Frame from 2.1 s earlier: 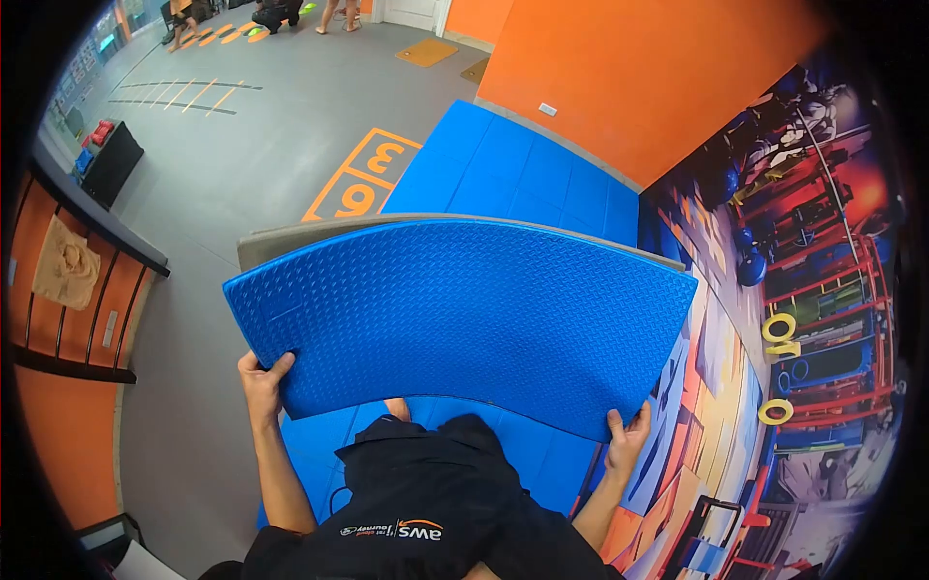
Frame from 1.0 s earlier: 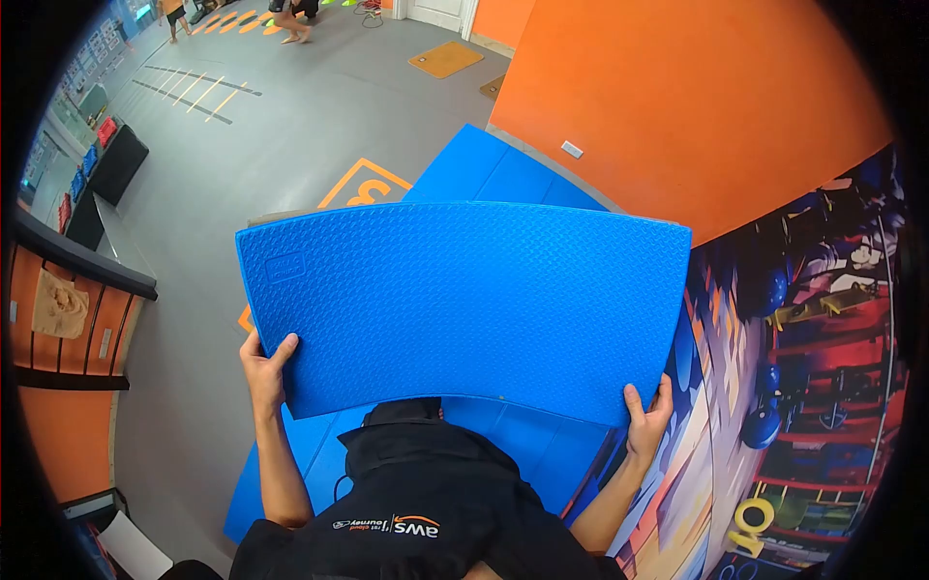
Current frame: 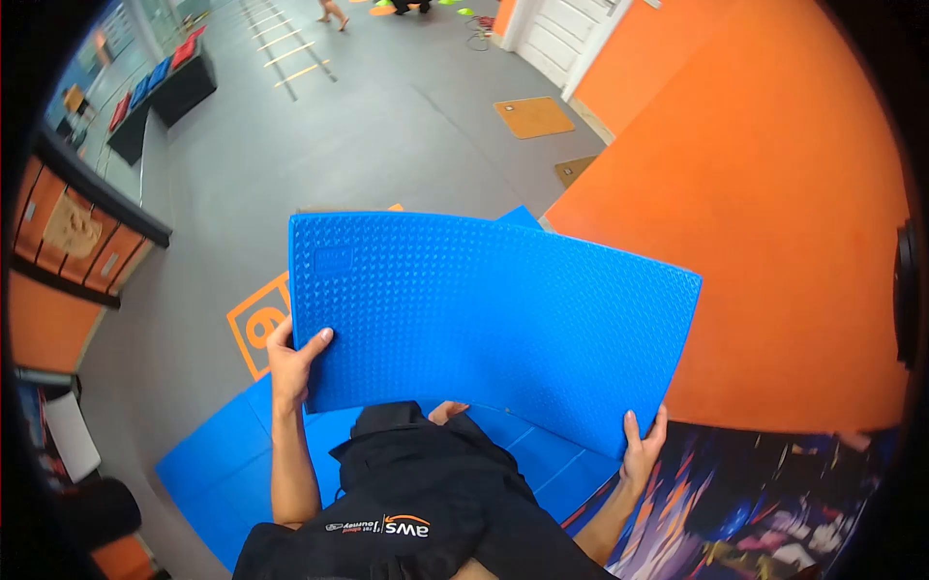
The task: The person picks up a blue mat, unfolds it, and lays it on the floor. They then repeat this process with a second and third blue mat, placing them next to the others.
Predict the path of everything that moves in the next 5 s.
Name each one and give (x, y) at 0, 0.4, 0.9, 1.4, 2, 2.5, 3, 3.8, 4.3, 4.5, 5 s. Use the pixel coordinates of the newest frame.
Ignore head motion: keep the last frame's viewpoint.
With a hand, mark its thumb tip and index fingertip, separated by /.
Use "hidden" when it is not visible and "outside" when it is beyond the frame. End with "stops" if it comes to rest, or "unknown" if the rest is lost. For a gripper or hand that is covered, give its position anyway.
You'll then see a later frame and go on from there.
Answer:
blue folding foam mat: (486, 315) (456, 277) (457, 287) (457, 270) (510, 244) (492, 255) (431, 267) (435, 273) (422, 272) (417, 273) (403, 270)
left hand: (329, 334)/(321, 312) (326, 320)/(316, 303) (316, 316)/(280, 298) (291, 364)/(300, 346) (479, 320)/(472, 297) (477, 304)/(465, 287) (402, 315)/(390, 303) (436, 325)/(401, 314) (424, 313)/(401, 303) (417, 307)/(396, 298) (409, 309)/(389, 301)
right hand: (627, 415)/(644, 399) (617, 332)/(639, 305) (617, 332)/(630, 307) (634, 319)/(643, 294) (612, 308)/(619, 285) (604, 259)/(607, 230) (513, 250)/(499, 220) (489, 286)/(493, 257) (464, 289)/(470, 269) (452, 288)/(457, 270) (442, 289)/(446, 274)

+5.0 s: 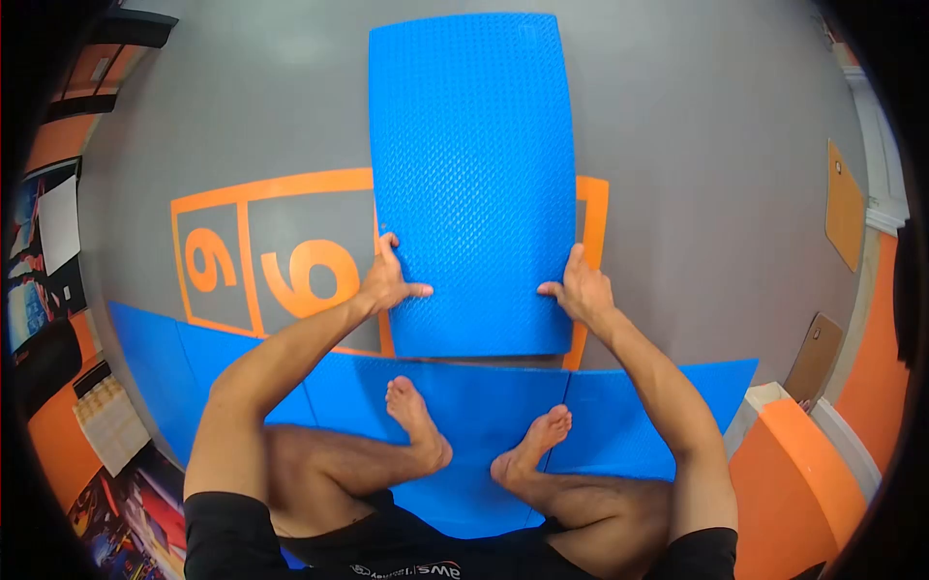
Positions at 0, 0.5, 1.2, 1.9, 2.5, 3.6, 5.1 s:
blue folding foam mat: (473, 181) (470, 198) (387, 234) (404, 289) (557, 294) (567, 234) (620, 230)
left hand: (430, 291)/(396, 240) (426, 291)/(389, 240) (341, 310)/(303, 265) (286, 334)/(278, 281) (608, 384)/(650, 302) (525, 313)/(561, 263) (551, 298)/(598, 252)
right hand: (541, 290)/(576, 258) (535, 293)/(574, 268) (471, 336)/(489, 273) (521, 289)/(564, 223) (681, 307)/(713, 276) (623, 326)/(666, 277) (703, 334)/(707, 289)

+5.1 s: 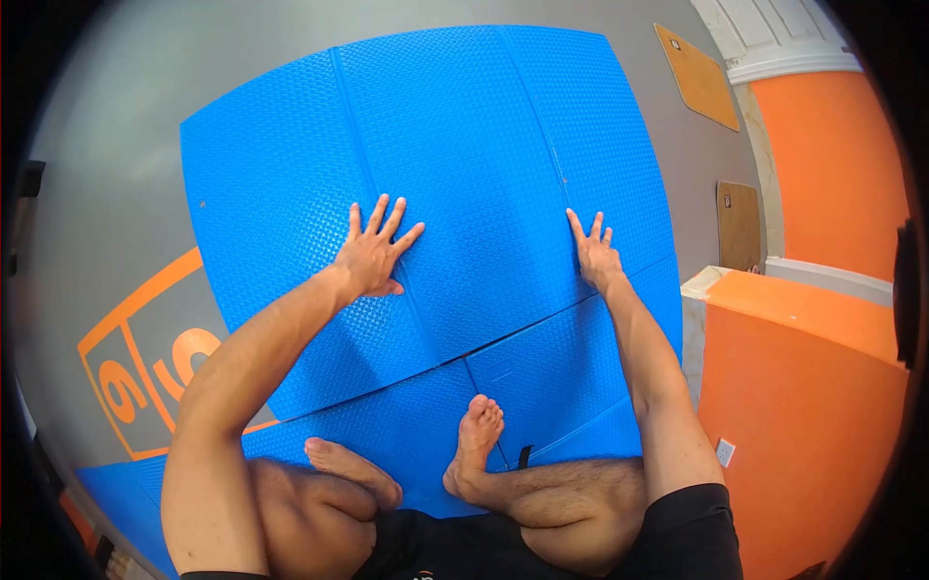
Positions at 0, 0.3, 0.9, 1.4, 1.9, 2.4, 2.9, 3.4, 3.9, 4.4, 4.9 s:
blue folding foam mat: (443, 196) (417, 193) (349, 223) (328, 238) (289, 340) (361, 261) (367, 240) (353, 239) (282, 251) (259, 246) (262, 231)
left hand: (398, 292)/(423, 225) (399, 293)/(420, 225) (236, 305)/(199, 270) (239, 355)/(218, 321) (224, 357)/(213, 274) (307, 338)/(295, 273) (274, 339)/(298, 294) (231, 345)/(255, 310) (187, 374)/(190, 339) (237, 391)/(257, 364) (213, 400)/(219, 374)
right hand: (593, 256)/(572, 210) (587, 263)/(572, 209) (385, 253)/(368, 214) (383, 269)/(347, 236) (191, 258)/(166, 179) (344, 249)/(257, 215) (346, 242)/(267, 200) (368, 237)/(297, 190) (230, 343)/(190, 247) (214, 340)/(189, 246) (201, 355)/(179, 269)

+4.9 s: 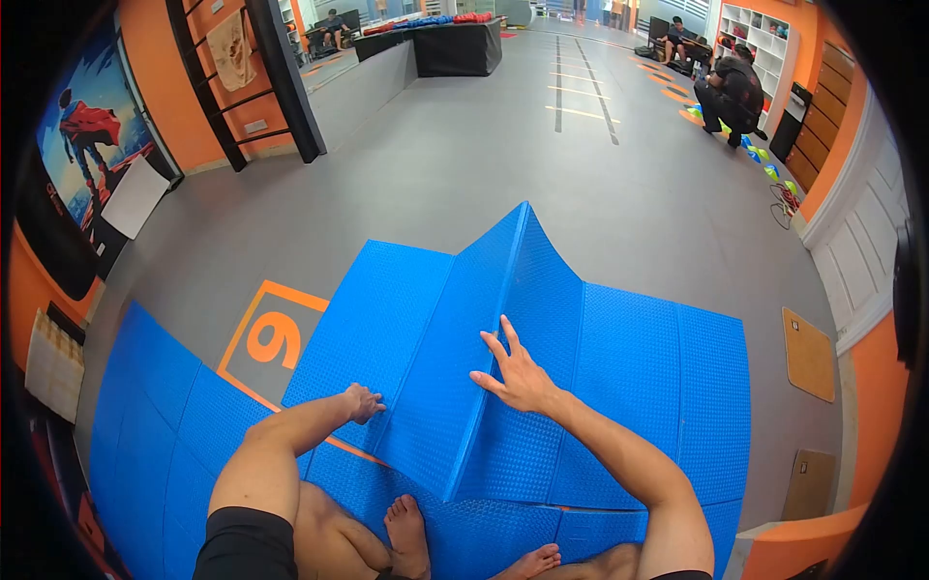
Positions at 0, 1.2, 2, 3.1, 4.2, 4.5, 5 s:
blue folding foam mat: (515, 355) (509, 374) (504, 381) stops
left hand: (366, 416)/(382, 409) (440, 402)/(435, 356) (424, 421)/(426, 371) (438, 423)/(492, 387) (444, 420)/(504, 397) (468, 405)/(506, 395) (505, 485)/(489, 447)
right hand: (474, 376)/(488, 333) (564, 443)/(579, 401) (573, 468)/(581, 416) (557, 460)/(554, 401) (556, 460)/(554, 402) (559, 455)/(553, 400) (505, 510)/(523, 480)

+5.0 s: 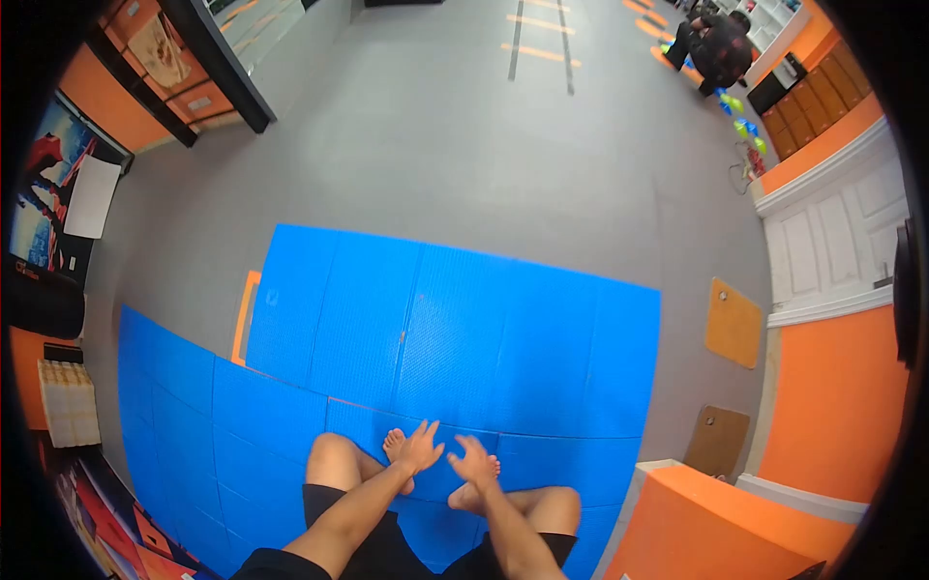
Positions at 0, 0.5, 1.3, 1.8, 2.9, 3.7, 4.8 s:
left hand: (444, 445)/(436, 422) (449, 539)/(442, 494) outside/(352, 532) outside/(258, 512) unknown
right hand: (447, 455)/(456, 436) (500, 568)/(514, 529) outside outside unknown

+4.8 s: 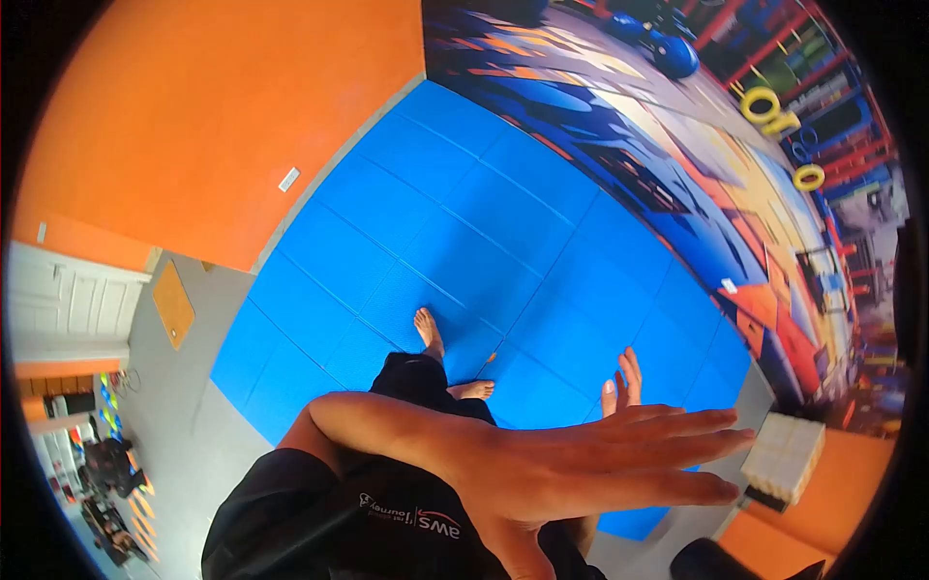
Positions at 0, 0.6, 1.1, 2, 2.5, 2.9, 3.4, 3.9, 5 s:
left hand: outside/(719, 501) (302, 246)/(420, 47) (381, 207)/(367, 205) (374, 289)/(345, 299) (362, 290)/(337, 301) (384, 268)/(354, 281) (381, 91)/(329, 94) (590, 8)/outside (318, 290)/(290, 292)

